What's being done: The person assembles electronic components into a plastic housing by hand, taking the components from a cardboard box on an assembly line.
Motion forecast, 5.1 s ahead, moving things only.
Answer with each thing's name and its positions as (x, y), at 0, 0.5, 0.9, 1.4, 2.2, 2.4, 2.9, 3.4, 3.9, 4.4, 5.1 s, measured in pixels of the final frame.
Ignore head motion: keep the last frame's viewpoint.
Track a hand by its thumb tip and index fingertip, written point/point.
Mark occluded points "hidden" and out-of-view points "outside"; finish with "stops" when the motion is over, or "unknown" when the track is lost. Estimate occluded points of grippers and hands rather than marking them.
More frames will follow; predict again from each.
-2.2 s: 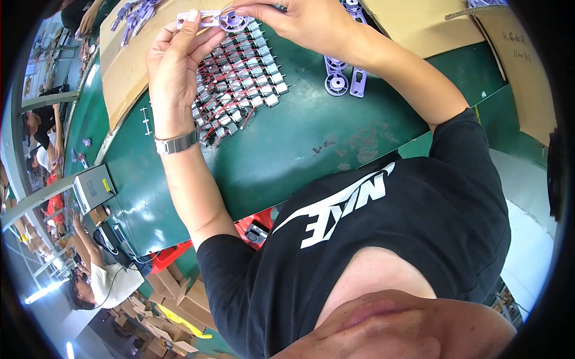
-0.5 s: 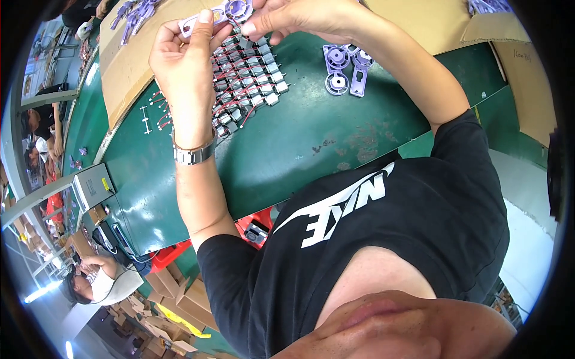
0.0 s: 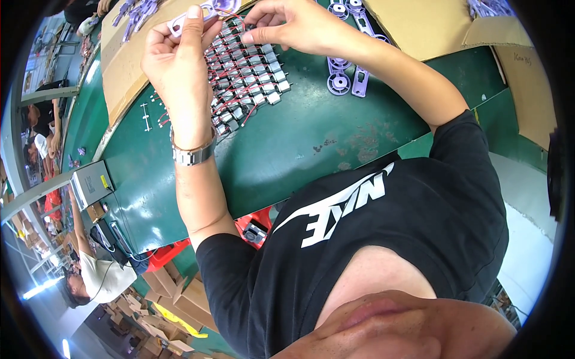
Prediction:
purple plastic housing: (207, 13) (232, 16) (237, 18) (233, 16) (243, 16) (243, 15) (230, 13) (225, 8) (141, 9) hidden hidden
purple plastic housing: (342, 59) (342, 59) (342, 59) (342, 59) (342, 59) (342, 59) (342, 59) (342, 59) (338, 63) (249, 17) (217, 23)
small motor with wires: (251, 29) (263, 9) (257, 9) (256, 12) (263, 13) (262, 10) (253, 7) (245, 8) hidden hidden hidden
left hand: (193, 12)/(190, 17) (227, 11)/(218, 17) (245, 14)/(232, 19) (230, 12)/(223, 16) (233, 14)/(230, 16) (235, 15)/(233, 17) (221, 9)/(220, 14) (211, 3)/(206, 9) (190, 9)/(166, 5) (254, 33)/outside (188, 20)/(203, 12)
right hand: (245, 38)/(245, 27) (266, 17)/(266, 7) (275, 23)/(273, 13) (264, 16)/(258, 3) (261, 15)/(243, 11) (256, 12)/(244, 13) outside/(241, 14) outside/(241, 15) (346, 59)/(328, 53) outside (251, 27)/(243, 4)

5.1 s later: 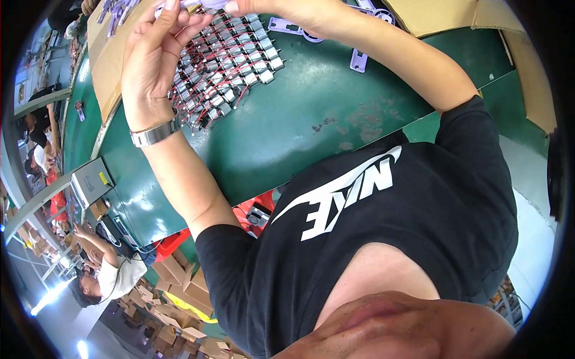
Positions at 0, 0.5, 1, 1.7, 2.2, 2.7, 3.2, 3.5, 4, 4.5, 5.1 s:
purple plastic housing: (198, 4) (172, 9) (160, 16) (211, 7) (218, 2) (220, 1) (219, 0) (220, 0) (214, 0) outside outside
small motor with wires: hidden hidden (263, 64) hidden hidden hidden hidden hidden hidden outside outside
left hand: (166, 4)/outside (152, 16)/(160, 2) (144, 10)/(154, 2) (193, 1)/outside outside outside outside outside outside outside outside
right hand: (234, 3)/outside (268, 83)/(250, 69) (247, 53)/(251, 52) outside outside (261, 2)/outside outside outside outside outside outside

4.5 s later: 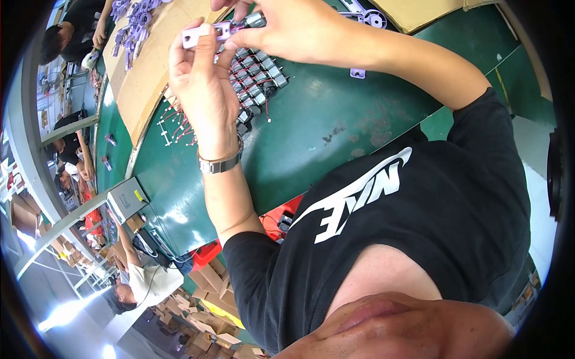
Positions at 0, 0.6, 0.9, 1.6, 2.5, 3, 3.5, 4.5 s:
purple plastic housing: (214, 33) (217, 28) (220, 29) (219, 28) (232, 28) (221, 28) (142, 49) hidden
purple plastic housing: (292, 48) (292, 48) (292, 48) (292, 48) (292, 48) (292, 48) (283, 39) (190, 40)
small motor with wires: (255, 20) (241, 13) (240, 22) (240, 22) (255, 25) (243, 20) hidden hidden
left hand: (202, 33)/(197, 22) (213, 29)/(199, 22) (216, 27)/(201, 22) (213, 26)/(203, 21) (225, 26)/(213, 20) (213, 29)/(200, 22) (185, 35)/(147, 40) (173, 37)/(183, 37)
right hand: (238, 30)/outside (256, 16)/outside (254, 21)/(239, 6) (256, 22)/(253, 12) (248, 35)/(226, 33) (233, 31)/(223, 27) (297, 52)/(293, 30) (230, 41)/(236, 45)

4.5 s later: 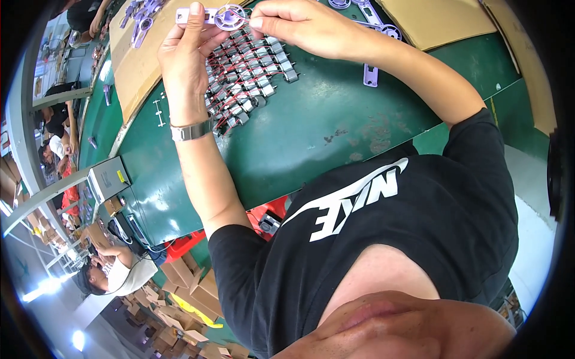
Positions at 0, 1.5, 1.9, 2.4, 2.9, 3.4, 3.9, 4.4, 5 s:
purple plastic housing: (212, 17) (246, 18) (243, 12) (241, 11) (236, 12) (248, 14) (236, 14) (228, 4) (242, 5)
small motor with wires: (257, 34) hidden hidden (269, 16) (264, 11) (274, 12) (263, 14) (259, 1) (271, 4)
left hand: (193, 12)/(202, 15) (240, 9)/(246, 17) (240, 7)/(247, 8) (239, 4)/(246, 3) (232, 4)/(243, 8) (243, 4)/(250, 8) (235, 5)/(243, 7) (224, 1)/outside outside
right hand: (254, 26)/(257, 32) (275, 28)/(276, 23) (279, 20)/outside (272, 22)/outside (276, 14)/outside (288, 12)/outside (266, 14)/(259, 4) (263, 8)/outside (260, 5)/(244, 3)

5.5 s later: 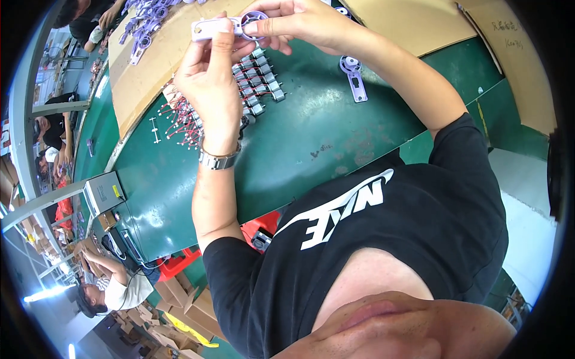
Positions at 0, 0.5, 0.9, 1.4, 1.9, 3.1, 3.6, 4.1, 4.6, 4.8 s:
purple plastic housing: (231, 28) (141, 17) hidden hidden hidden hidden hidden hidden hidden hidden
purple plastic housing: (354, 78) (354, 78) (322, 47) (190, 38) (203, 39) (229, 34) (233, 32) (225, 31) (233, 35) (235, 37)
small motor with wires: hidden hidden hidden hidden (268, 72) hidden hidden (257, 21) (259, 27) (253, 30)
left hand: (225, 27)/(225, 16) (170, 3)/(163, 8) (217, 20)/(216, 7) (169, 43)/(179, 38) (179, 35)/(198, 33) (211, 34)/(220, 30) (210, 34)/(221, 30) (204, 37)/(214, 35) (221, 38)/(225, 37) (221, 38)/(226, 37)
right hand: (246, 23)/(238, 31) (294, 30)/(279, 26) (339, 44)/(330, 36) (256, 96)/(248, 83) (243, 52)/(246, 56) (255, 34)/(257, 31) (259, 34)/(250, 11) (262, 23)/outside (267, 31)/(263, 21) (263, 33)/(255, 23)

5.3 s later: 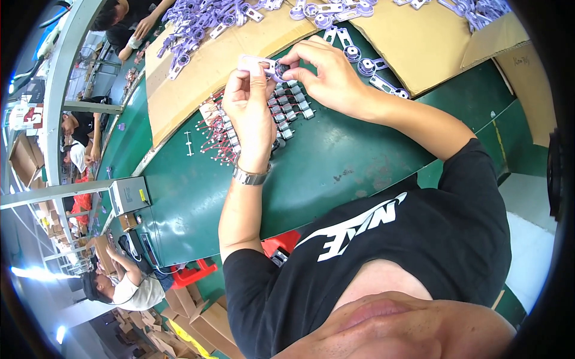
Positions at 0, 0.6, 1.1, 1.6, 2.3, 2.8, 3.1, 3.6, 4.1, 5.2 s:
purple plastic housing: (265, 67) (271, 59) (273, 70) (278, 70) (271, 75) (219, 43) (184, 44) hidden hidden hidden
purple plastic housing: (389, 87) (389, 87) (389, 87) (389, 87) (389, 87) (389, 87) (383, 66) (301, 71) (246, 61) (248, 67)
small motor with wires: (282, 69) (290, 60) (291, 68) (295, 64) (288, 76) (230, 44) hidden hidden hidden hidden
left hand: (254, 68)/(259, 67) (266, 70)/(263, 58) (239, 67)/(257, 55) (259, 70)/(264, 59) (247, 67)/(253, 58) (207, 39)/(207, 36) (205, 44)/(178, 41) (294, 92)/(284, 45) (238, 62)/(242, 57) (236, 65)/(242, 60)
right hand: (290, 74)/(289, 64) (292, 65)/(276, 56) (287, 78)/(276, 63) (285, 74)/(277, 60) (279, 72)/(272, 72) (303, 74)/(299, 54) (380, 94)/(371, 78) (303, 42)/(293, 46) (290, 91)/(294, 78) (285, 63)/(283, 59)

